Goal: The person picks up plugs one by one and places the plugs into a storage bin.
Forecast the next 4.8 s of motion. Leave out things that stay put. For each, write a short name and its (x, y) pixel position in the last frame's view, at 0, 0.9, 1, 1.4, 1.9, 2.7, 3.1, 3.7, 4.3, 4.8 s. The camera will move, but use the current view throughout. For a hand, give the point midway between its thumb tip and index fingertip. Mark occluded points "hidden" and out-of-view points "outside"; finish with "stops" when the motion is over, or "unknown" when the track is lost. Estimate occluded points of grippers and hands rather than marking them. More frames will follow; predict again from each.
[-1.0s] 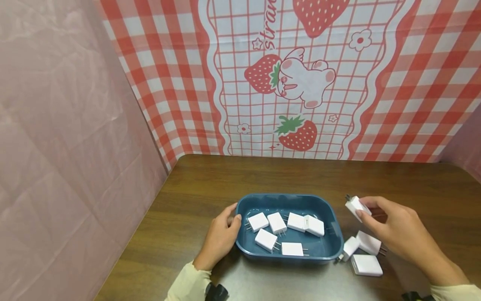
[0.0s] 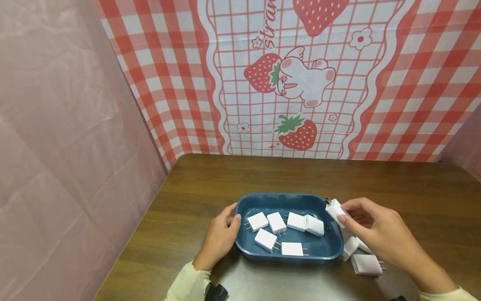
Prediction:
white plug adapter: (337, 212) (306, 221) (303, 221) (289, 220) (265, 225) (256, 245) stops
right hand: (342, 214) (309, 224) (305, 225) (292, 225) (269, 230) (256, 235) (278, 224) (305, 225) (335, 230) (355, 243)

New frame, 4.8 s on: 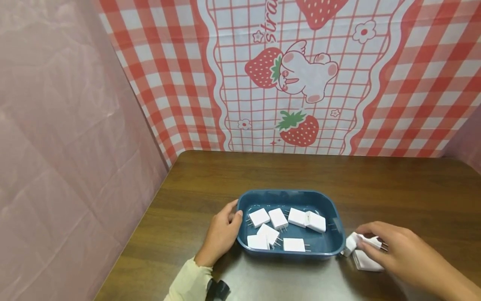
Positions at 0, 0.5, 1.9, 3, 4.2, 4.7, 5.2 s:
white plug adapter: (367, 261) (367, 259) (372, 261) (375, 249) (366, 233) (357, 224) (339, 212)
right hand: (357, 240) (361, 254) (362, 262) (369, 245) (362, 231) (355, 222) (337, 212)

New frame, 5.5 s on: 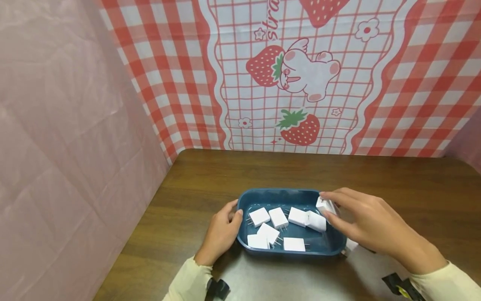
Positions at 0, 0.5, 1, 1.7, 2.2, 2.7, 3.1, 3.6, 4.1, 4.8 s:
white plug adapter: (326, 207) (308, 201) (294, 201) (277, 205) (281, 205) stops
right hand: (325, 207) (305, 201) (289, 202) (276, 203) (289, 200) (308, 200) (327, 202) (352, 218) (366, 230) (364, 235)

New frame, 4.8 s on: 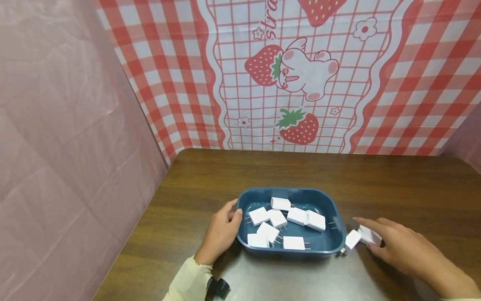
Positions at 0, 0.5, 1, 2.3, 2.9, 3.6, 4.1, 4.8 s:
white plug adapter: (370, 236) (371, 238) (371, 230) (362, 212) (346, 204) (321, 201) (301, 198) (274, 208)
right hand: (363, 233) (363, 236) (366, 229) (362, 213) (349, 207) (324, 205) (302, 202) (274, 209)

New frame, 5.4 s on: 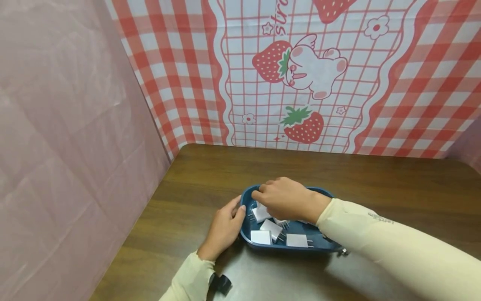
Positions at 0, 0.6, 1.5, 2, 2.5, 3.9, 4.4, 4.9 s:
white plug adapter: (357, 244) (357, 244) (357, 244) (357, 244) (357, 244) (361, 244) (372, 246) (378, 237)
right hand: (265, 203) (280, 195) (323, 207) (353, 211) (359, 227) (356, 245) (368, 248) (376, 240)

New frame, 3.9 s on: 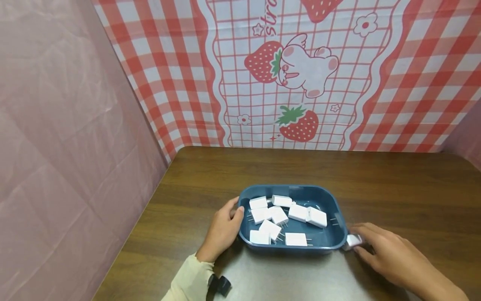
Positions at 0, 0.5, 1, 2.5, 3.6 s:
white plug adapter: (355, 240) (365, 242) (370, 232) (339, 203) (306, 216)
right hand: (353, 242) (364, 244) (372, 236) (340, 205) (305, 216)

